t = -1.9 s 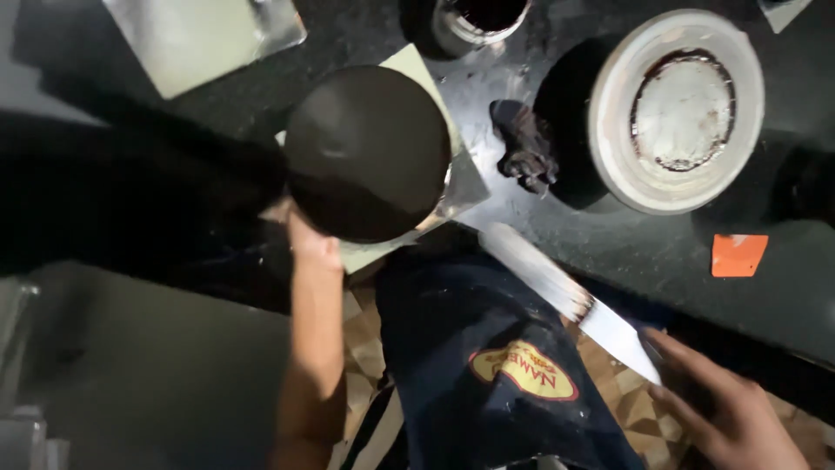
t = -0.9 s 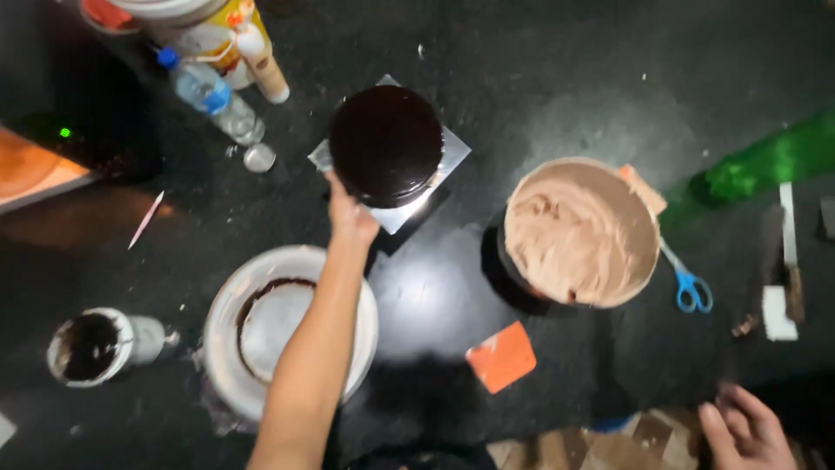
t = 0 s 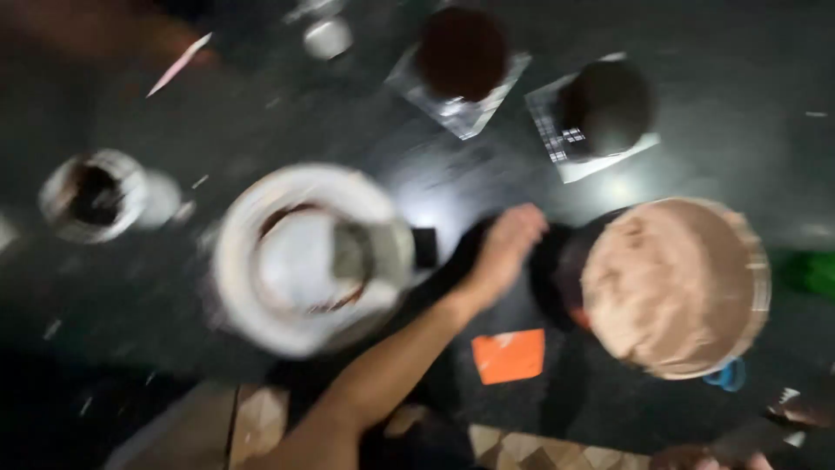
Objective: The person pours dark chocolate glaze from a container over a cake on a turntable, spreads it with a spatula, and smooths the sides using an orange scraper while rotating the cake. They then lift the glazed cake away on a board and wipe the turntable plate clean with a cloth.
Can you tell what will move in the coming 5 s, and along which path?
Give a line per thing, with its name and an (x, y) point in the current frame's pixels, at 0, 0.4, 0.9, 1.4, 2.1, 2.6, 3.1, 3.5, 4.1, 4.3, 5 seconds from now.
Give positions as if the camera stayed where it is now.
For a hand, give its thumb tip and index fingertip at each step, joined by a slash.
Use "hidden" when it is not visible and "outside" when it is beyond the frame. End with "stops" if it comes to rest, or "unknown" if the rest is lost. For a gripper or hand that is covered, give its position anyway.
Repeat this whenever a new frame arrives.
long metal spatula with black handle: hidden (451, 324) (378, 347) (305, 349) (645, 345) (544, 458) (191, 333) (437, 459) (440, 340) stops
round metal cake turntable: (313, 258) (333, 246) (312, 254) (286, 284) stops
dark grey cloth: (220, 299) (220, 299) (220, 299) (220, 299) (228, 297) (220, 323) (210, 352) (168, 321) (291, 402) (267, 418) (253, 429)
left hand: (525, 229)/(533, 217) (241, 182)/(241, 171) (343, 435)/(358, 418) (288, 378)/(298, 357) (235, 308)/(214, 276) (261, 320)/(241, 286) (185, 358)/(180, 328) (141, 316)/(131, 304) (246, 439)/(240, 430) (190, 449)/(184, 448) (219, 366)/(216, 342)

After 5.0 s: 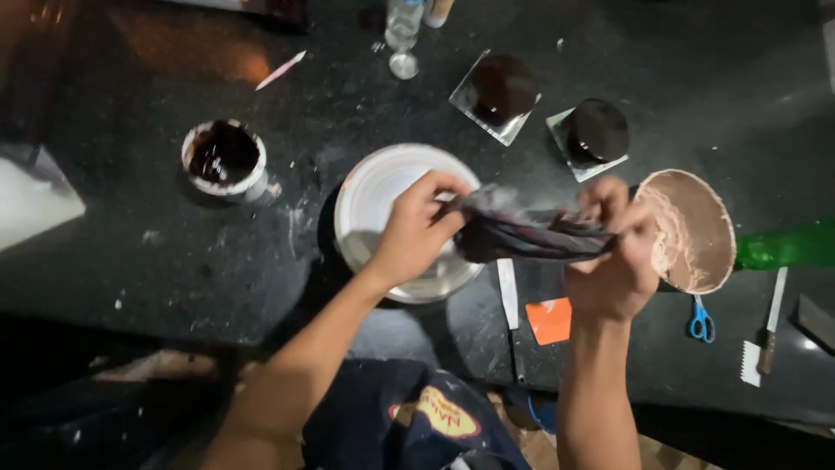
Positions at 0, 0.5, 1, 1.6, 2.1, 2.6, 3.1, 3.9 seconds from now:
round metal cake turntable: (407, 222) (423, 218) (414, 219) (411, 228) (425, 220) stops
dark grey cloth: (528, 231) (391, 238) (416, 160) (423, 169) (399, 224) (456, 263) (472, 230) (484, 242)
left hand: (462, 218)/(465, 197) (342, 240)/(353, 233) (338, 221)/(358, 229) (346, 226)/(360, 229) (354, 210)/(368, 212) (355, 224)/(364, 224) (348, 195)/(359, 199) (354, 233)/(361, 238)
right hand: (604, 230)/(599, 216) (350, 235)/(335, 212) (403, 131)/(413, 126) (412, 168)/(415, 135) (377, 241)/(371, 204) (444, 275)/(450, 238) (426, 234)/(427, 202) (466, 250)/(485, 222)

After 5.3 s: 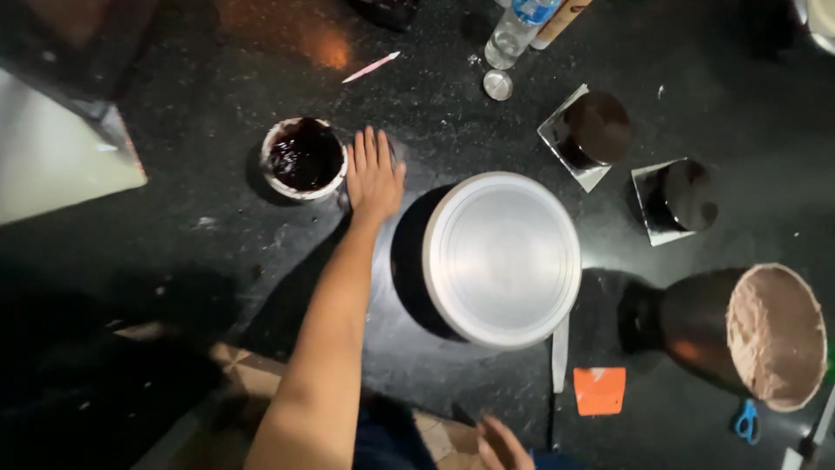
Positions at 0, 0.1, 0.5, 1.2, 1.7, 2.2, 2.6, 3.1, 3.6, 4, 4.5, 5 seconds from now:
long metal spatula with black handle: (558, 366) (558, 366) (558, 366) (558, 366) (558, 366) (558, 366) (558, 366) (569, 354) outside (541, 397) outside (687, 418)
dark grey cloth: (378, 163) (389, 137) (373, 307) (201, 154) (320, 230) (351, 125) (289, 271) (388, 323) (560, 347) (533, 382) (594, 284) (536, 392)
white tub of chocolate glaze: (304, 159) (304, 159) (304, 159) (293, 133) outside outside hidden hidden hidden hidden hidden hidden
left hand: (401, 168)/(377, 134) (405, 148)/(384, 114) (384, 325)/(375, 287) (229, 174)/(186, 138) (339, 254)/(348, 220) (360, 156)/(356, 117) (278, 292)/(303, 253) (381, 344)/(389, 304) (559, 359)/(557, 331) (553, 384)/(538, 372) (590, 306)/(593, 276) (525, 407)/(535, 382)
right hand: (482, 437)/(486, 414) (493, 438)/(499, 420) (446, 385)/(437, 361) (339, 149)/(341, 150) outside (323, 119)/(335, 108) (314, 421)/(318, 388) (546, 406)/(570, 393) outside (540, 461)/(537, 448) outside (613, 419)/(657, 426)

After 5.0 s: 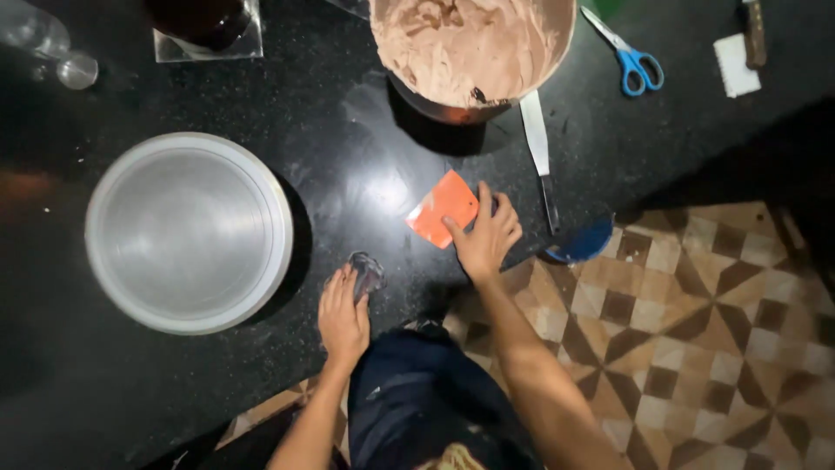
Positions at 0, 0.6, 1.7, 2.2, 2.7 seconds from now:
dark grey cloth: (364, 274) (458, 254) (485, 201) (492, 207) hidden
orange plastic scraper: (442, 209) (533, 296) (605, 126) stops
left hand: (365, 296)/(353, 270) (465, 260)/(462, 236) (501, 226)/(476, 196) (503, 224)/(486, 198) (674, 298)/(661, 296)
right hand: (452, 224)/(490, 189) (532, 303)/(525, 297) (624, 172)/(612, 163) unknown

